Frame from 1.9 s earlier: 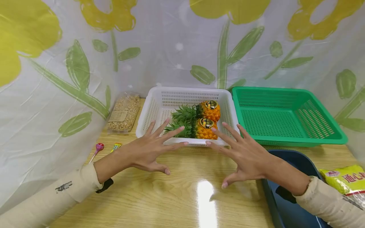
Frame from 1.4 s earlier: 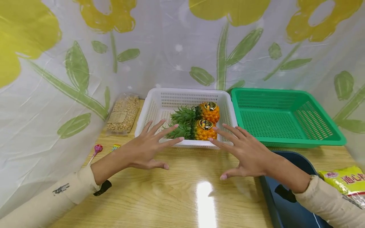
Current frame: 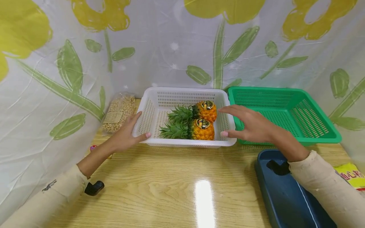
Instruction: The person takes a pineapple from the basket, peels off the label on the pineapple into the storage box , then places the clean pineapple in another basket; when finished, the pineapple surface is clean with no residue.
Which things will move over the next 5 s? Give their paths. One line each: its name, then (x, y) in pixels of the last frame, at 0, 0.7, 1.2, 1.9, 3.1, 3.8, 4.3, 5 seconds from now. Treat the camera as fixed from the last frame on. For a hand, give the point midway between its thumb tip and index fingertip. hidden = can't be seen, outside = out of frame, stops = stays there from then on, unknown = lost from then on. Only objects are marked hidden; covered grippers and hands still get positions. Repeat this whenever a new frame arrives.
small orange pineapple with green crown: (197, 111) (197, 111) (197, 111) (197, 111) (197, 111) (199, 108) (198, 104) (199, 104)
round black and gold label: (208, 104) (208, 104) (208, 104) (208, 104) (208, 104) (208, 100) (210, 96) (214, 96)
right hand: (216, 122) (210, 110) (203, 104) (200, 102) (197, 110) (200, 105) (201, 101) (203, 101)

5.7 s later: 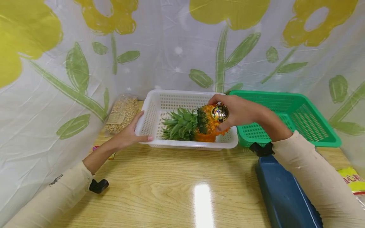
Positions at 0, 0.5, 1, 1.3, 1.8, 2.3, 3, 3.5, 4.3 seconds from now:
small orange pineapple with green crown: (202, 120) (199, 139) (199, 165) (199, 178) stops
round black and gold label: (220, 113) (219, 134) (218, 160) (217, 172) stops
left hand: (144, 123) (144, 123) (144, 123) (144, 123) (144, 123) (144, 123) (151, 121) (171, 147) (191, 173)
right hand: (207, 117) (205, 138) (205, 161) (205, 173) stops

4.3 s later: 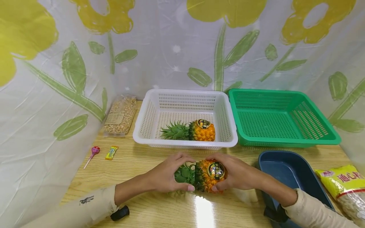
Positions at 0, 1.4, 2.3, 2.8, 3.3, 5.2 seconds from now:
round black and gold label: (216, 170) (215, 169) (215, 169) (217, 166) (226, 166) (268, 167)
right hand: (204, 171) (215, 166) (215, 169) (219, 168) (228, 165) (267, 164)

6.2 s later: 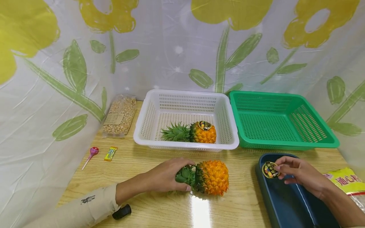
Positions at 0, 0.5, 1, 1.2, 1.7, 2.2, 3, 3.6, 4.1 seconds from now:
right hand: (269, 165) (268, 165) (265, 168) (265, 168) (267, 166) (265, 161) (228, 165) (209, 164) (200, 172)

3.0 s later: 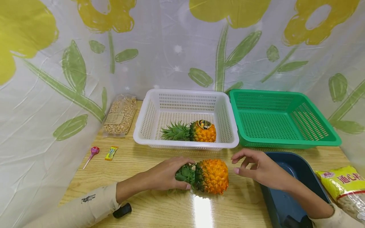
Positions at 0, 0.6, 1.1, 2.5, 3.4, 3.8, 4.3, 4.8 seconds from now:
small orange pineapple with green crown: (202, 175) (202, 176) (202, 175) (204, 176) (223, 170) (229, 162) (238, 150) (248, 135)
left hand: (189, 173) (189, 173) (189, 172) (189, 170) (181, 143) (179, 141) (178, 145) (178, 146)
right hand: (228, 164) (209, 163) (200, 171) (206, 175) (223, 166) (229, 159) (237, 148) (248, 133)

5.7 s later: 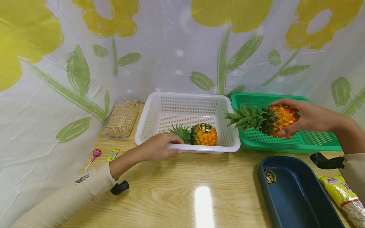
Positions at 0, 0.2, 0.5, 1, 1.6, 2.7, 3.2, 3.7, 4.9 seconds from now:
small orange pineapple with green crown: (268, 120) (271, 117) (274, 115) (276, 112) (278, 113) (269, 117) stops
right hand: (266, 118) (269, 116) (272, 113) (274, 110) (276, 110) (267, 115) (267, 116) (267, 116) (267, 112)

